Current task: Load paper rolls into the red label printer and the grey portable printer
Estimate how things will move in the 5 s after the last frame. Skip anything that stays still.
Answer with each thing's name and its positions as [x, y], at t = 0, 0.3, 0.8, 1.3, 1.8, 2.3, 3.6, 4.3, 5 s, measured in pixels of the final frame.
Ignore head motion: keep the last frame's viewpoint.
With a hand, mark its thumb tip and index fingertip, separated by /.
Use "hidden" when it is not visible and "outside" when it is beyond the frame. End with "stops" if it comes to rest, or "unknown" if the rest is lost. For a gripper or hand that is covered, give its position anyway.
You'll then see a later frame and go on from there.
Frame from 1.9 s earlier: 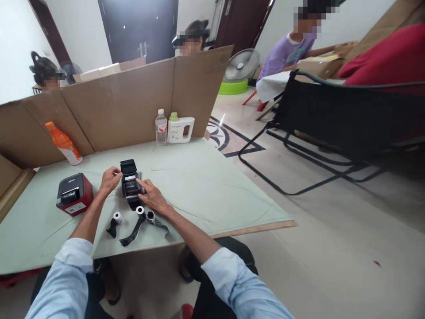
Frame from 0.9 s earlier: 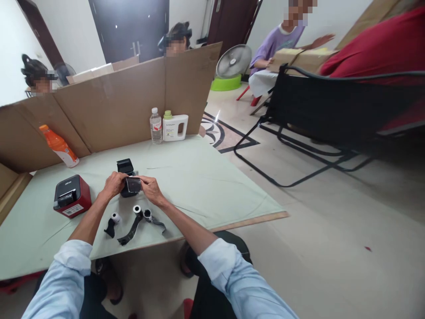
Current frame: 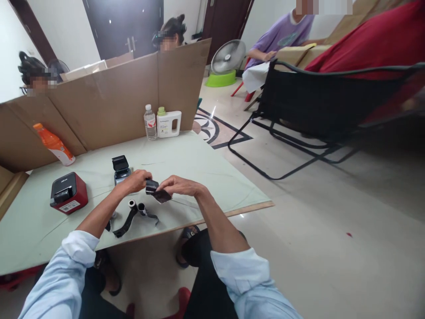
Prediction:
thick white paper roll with dark tail: [151, 186] [164, 190] [156, 194] [155, 194] [154, 194] hidden hidden hidden hidden
small white paper roll with short dark tail: [112, 215] [112, 215] [112, 215] [112, 215] [108, 210] [119, 176] [122, 174] stops
left hand: [143, 182]/[151, 184] [157, 195]/[159, 196] [156, 192]/[161, 185] [106, 195]/[109, 194] [112, 212]/[114, 206] [117, 178]/[116, 174] [121, 174]/[122, 172] [122, 175]/[122, 173] [118, 175]/[121, 173]
right hand: [163, 193]/[157, 194] [166, 185]/[166, 189] [161, 177]/[159, 182] [156, 185]/[156, 190] [150, 184]/[148, 189] [125, 185]/[125, 172] [127, 188]/[123, 183] stops

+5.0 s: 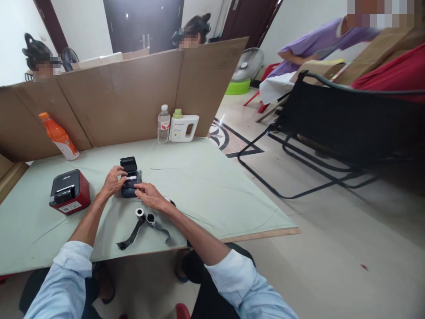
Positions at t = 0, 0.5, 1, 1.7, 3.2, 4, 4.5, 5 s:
grey portable printer: [131, 184] [131, 184] [130, 183] [131, 183] [164, 173] stops
red label printer: [70, 191] [70, 191] [70, 191] [70, 191] [70, 191] [70, 191] [70, 191] [84, 189]
white paper roll with long black tail: [139, 213] [139, 213] [139, 213] [139, 213] [139, 213] [134, 214] [134, 215] [132, 218]
left hand: [123, 176]/[127, 174] [123, 181]/[128, 168] [129, 199]/[127, 177] [128, 196]/[128, 179] [157, 181]/[157, 165] [137, 220]/[141, 212] [137, 228]/[133, 202] unknown

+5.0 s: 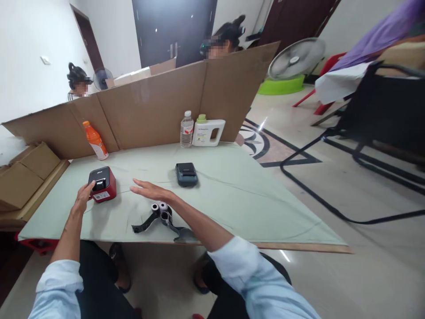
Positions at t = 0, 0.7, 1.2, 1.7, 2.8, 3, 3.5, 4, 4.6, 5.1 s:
red label printer: [114, 179] [130, 177] [143, 181] [143, 182] [143, 180] stops
right hand: [130, 188]/[131, 180] [135, 175]/[132, 176] [150, 178]/[148, 178] [152, 184]/[148, 179] [157, 190]/[158, 175] stops

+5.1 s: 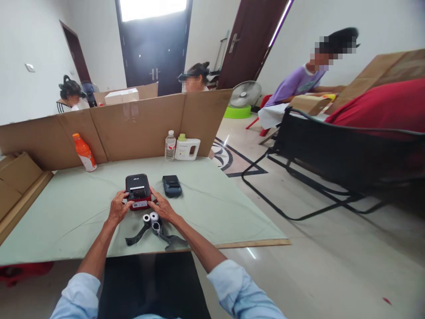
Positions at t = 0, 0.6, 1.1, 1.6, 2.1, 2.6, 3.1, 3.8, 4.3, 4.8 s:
paper roll with wide glossy black tail: hidden hidden hidden [139, 194] [137, 193] [136, 180] [115, 197] [109, 215] [104, 215] [108, 212]
left hand: [131, 201]/[130, 195] [132, 201]/[131, 194] [133, 202]/[131, 196] [132, 201]/[131, 194] [134, 199]/[132, 194] [135, 188]/[135, 185] [110, 198]/[117, 193] [103, 220]/[110, 213] [98, 220]/[104, 214] [102, 215]/[107, 212]
right hand: [149, 203]/[148, 186] [149, 203]/[148, 186] [149, 204]/[149, 188] [148, 205]/[148, 189] [141, 197]/[136, 191] [134, 172]/[135, 178] [124, 215]/[119, 214] [142, 229]/[136, 230] [163, 216]/[160, 217] [162, 218]/[157, 215]

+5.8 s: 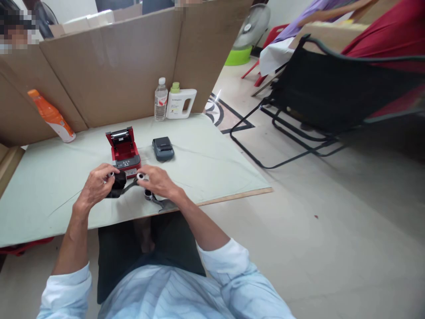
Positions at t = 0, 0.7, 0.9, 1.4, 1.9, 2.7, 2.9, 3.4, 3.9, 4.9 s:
white paper roll with long black tail: [141, 176] [179, 174] [173, 176] [162, 176] [159, 157] [126, 148] [129, 150] [123, 152] [120, 153] [122, 156]
paper roll with wide glossy black tail: [115, 177] hidden hidden hidden hidden [127, 190] stops
left hand: [112, 177]/[121, 175] [155, 187]/[158, 185] [156, 189]/[160, 185] [138, 189]/[145, 188] [139, 187]/[139, 188] [125, 148]/[124, 139] [124, 148]/[125, 142] [127, 151]/[129, 149] [123, 155]/[124, 151] [116, 156]/[120, 151]
right hand: [141, 179]/[137, 175] [173, 174]/[172, 169] [169, 177]/[167, 171] [158, 178]/[155, 171] [156, 162]/[156, 155] [126, 154]/[121, 144] [123, 153]/[121, 147] [122, 154]/[118, 137] [116, 164]/[120, 140] [126, 168]/[122, 166]

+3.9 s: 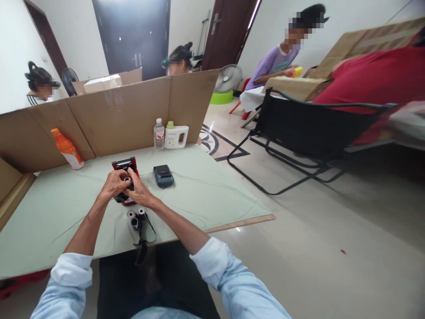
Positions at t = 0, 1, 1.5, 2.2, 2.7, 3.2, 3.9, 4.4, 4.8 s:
left hand: [129, 181]/[130, 178] [123, 182]/[126, 178] [122, 182]/[130, 178] [121, 182]/[127, 179] [120, 178]/[123, 176] [125, 187]/[124, 173] [125, 199]/[127, 184] [127, 200]/[125, 183] [124, 201]/[121, 185]
right hand: [122, 189]/[127, 168] [131, 193]/[128, 191] [133, 192]/[129, 190] [136, 194]/[130, 192] [138, 197]/[132, 192] [139, 198]/[133, 191] [139, 198]/[133, 191] [143, 192]/[142, 182] [138, 192]/[133, 185]

